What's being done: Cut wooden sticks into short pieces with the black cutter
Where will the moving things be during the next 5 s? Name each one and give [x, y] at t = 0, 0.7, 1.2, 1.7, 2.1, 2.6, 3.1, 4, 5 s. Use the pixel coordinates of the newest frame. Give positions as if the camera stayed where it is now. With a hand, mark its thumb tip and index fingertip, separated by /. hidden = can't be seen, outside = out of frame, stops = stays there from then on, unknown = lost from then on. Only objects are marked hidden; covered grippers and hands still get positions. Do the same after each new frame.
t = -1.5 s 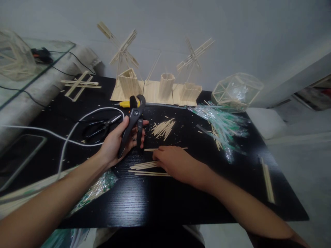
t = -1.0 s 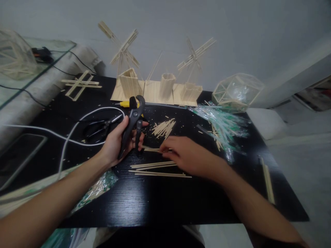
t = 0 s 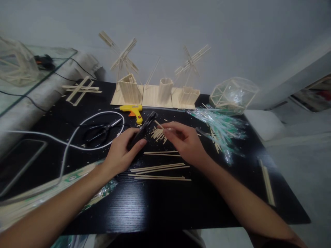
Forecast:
black cutter: [142, 130] [150, 136] [150, 137] [151, 135] [151, 136] [147, 130] [149, 134] [150, 136] [151, 135]
thin wooden stick: [165, 131] hidden hidden hidden hidden [169, 142] [180, 153] hidden hidden
left hand: [145, 140]/[143, 136] [149, 147]/[146, 140] [149, 146]/[146, 139] [147, 143]/[142, 145] [147, 144]/[140, 150] [144, 137]/[138, 153] [147, 143]/[144, 139] [148, 144]/[141, 145] [148, 144]/[140, 143]
right hand: [163, 131]/[159, 130] [158, 136]/[160, 136] [158, 137]/[159, 137] [157, 136]/[158, 137] [157, 135]/[158, 137] [159, 132]/[159, 137] [161, 130]/[160, 137] [161, 133]/[161, 140] [161, 135]/[158, 137]

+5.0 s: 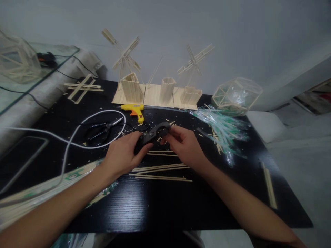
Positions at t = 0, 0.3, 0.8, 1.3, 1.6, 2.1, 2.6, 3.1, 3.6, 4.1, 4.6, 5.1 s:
black cutter: [153, 135] [151, 134] [151, 136] [150, 135] [145, 129] [140, 124] [129, 122] [108, 115] [110, 115] [119, 115] [125, 107] [144, 112]
thin wooden stick: hidden hidden [189, 142] [172, 124] [223, 133] [185, 145] [160, 129] [151, 128] [153, 135] [158, 147] [159, 144] [160, 142]
thin wooden stick: [165, 152] [165, 152] [165, 152] [165, 152] [165, 152] [165, 152] [165, 152] [165, 152] [164, 151] [167, 140] [171, 150] [169, 146]
left hand: [149, 144]/[141, 143] [149, 142]/[142, 145] [151, 143]/[141, 141] [151, 143]/[140, 141] [147, 137]/[141, 139] [147, 136]/[139, 144] [140, 129]/[134, 140] [126, 119]/[120, 130] [128, 120]/[121, 132] [138, 129]/[128, 139] [146, 126]/[141, 128] [159, 132]/[154, 132]
right hand: [163, 135]/[159, 137] [164, 133]/[162, 138] [162, 139]/[159, 131] [180, 126]/[178, 128] [199, 120]/[200, 125] [185, 122]/[180, 116] [181, 122]/[191, 123] [174, 151]/[173, 147] [174, 152]/[169, 154] [168, 147]/[164, 148] [161, 156]/[158, 154] [157, 148]/[158, 149]

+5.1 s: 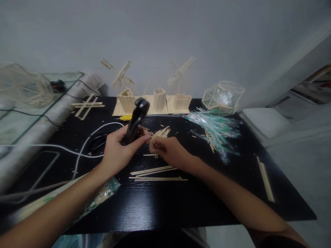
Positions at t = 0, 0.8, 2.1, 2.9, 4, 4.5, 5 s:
black cutter: [136, 121] [134, 130] [137, 132] [138, 142] [135, 136] [145, 140] [144, 145]
thin wooden stick: [152, 145] [151, 146] [151, 147] [152, 149] [156, 149] [164, 154] [161, 159]
thin wooden stick: [155, 146] [152, 147] [151, 147] [152, 149] [156, 148] [176, 137] hidden
left hand: [149, 136]/[146, 137] [151, 144]/[148, 141] [146, 144]/[145, 142] [125, 152]/[131, 132] [115, 147]/[123, 132] [145, 145]/[140, 145] [144, 148]/[136, 154]
right hand: [151, 151]/[153, 152] [149, 153]/[147, 154] [148, 150]/[148, 153] [146, 150]/[151, 154] [151, 147]/[152, 150] [177, 139]/[175, 137] [154, 152]/[152, 149]

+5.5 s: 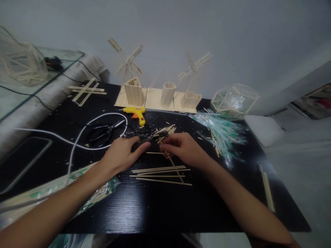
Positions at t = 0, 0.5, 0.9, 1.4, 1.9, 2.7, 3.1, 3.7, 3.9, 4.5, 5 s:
black cutter: [150, 140] [148, 145] [136, 132] [133, 130] [133, 130] [127, 126] [135, 129] [151, 137] stops
thin wooden stick: [172, 162] [180, 158] [174, 155] [169, 153] [163, 153] [166, 153] stops
thin wooden stick: hidden hidden hidden hidden hidden [167, 139] [176, 130] hidden hidden hidden hidden
left hand: [149, 143]/[136, 152] [146, 139]/[142, 164] [135, 126]/[142, 148] [131, 123]/[141, 144] [131, 124]/[142, 142] [125, 121]/[140, 135] [131, 127]/[142, 139] [147, 146]/[147, 141] [147, 146]/[147, 141] [149, 146]/[142, 150] [148, 145]/[141, 151]
right hand: [158, 148]/[160, 148] [166, 143]/[163, 141] [171, 139]/[170, 136] [157, 154]/[156, 156] [157, 160]/[157, 158] [172, 146]/[170, 147] [173, 130]/[174, 129] [161, 137]/[160, 140] [161, 137]/[161, 145] [160, 138]/[163, 149] [160, 137]/[162, 147]

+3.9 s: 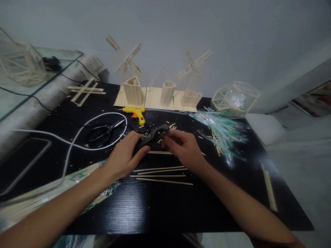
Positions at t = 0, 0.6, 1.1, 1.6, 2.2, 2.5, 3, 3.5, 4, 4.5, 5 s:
left hand: [147, 146]/[147, 141] [149, 145]/[142, 150] [148, 145]/[141, 151] [148, 145]/[141, 151] [148, 145]/[139, 151] [148, 145]/[139, 153] [148, 145]/[138, 153] [148, 146]/[144, 147] [146, 149]/[146, 145] [146, 148]/[142, 149] [148, 146]/[140, 153]

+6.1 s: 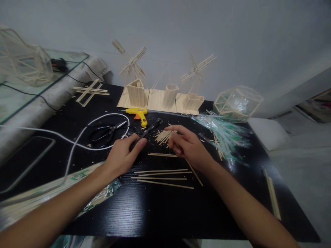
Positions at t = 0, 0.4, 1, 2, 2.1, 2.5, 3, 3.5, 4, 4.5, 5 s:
black cutter: [147, 132] [127, 125] [117, 122] [120, 116] [131, 119] [150, 123] [151, 135] [144, 130] [146, 127] [148, 126] [145, 123]
thin wooden stick: [169, 154] [169, 154] [169, 154] [170, 140] [167, 145] [159, 149] [161, 151] [157, 151] [156, 150] stops
thin wooden stick: [186, 160] [154, 128] [155, 131] [154, 149] [155, 151] [157, 152] [156, 150] [154, 150] [153, 149] stops
left hand: [145, 139]/[138, 150] [133, 126]/[140, 140] [131, 124]/[132, 133] [142, 131]/[136, 136] [146, 135]/[141, 139] [157, 140]/[151, 138] [158, 146]/[155, 142] [158, 147]/[153, 143] [158, 146]/[155, 144] [158, 146]/[153, 143] [158, 143]/[154, 141]
right hand: [170, 133]/[166, 130] [185, 121]/[189, 125] [178, 130]/[185, 133] [172, 146]/[169, 147] [167, 147]/[166, 148] [155, 155]/[159, 153] [155, 154]/[153, 155] [153, 156]/[153, 160] [152, 157]/[152, 161] [153, 158]/[152, 162] [152, 158]/[151, 159]

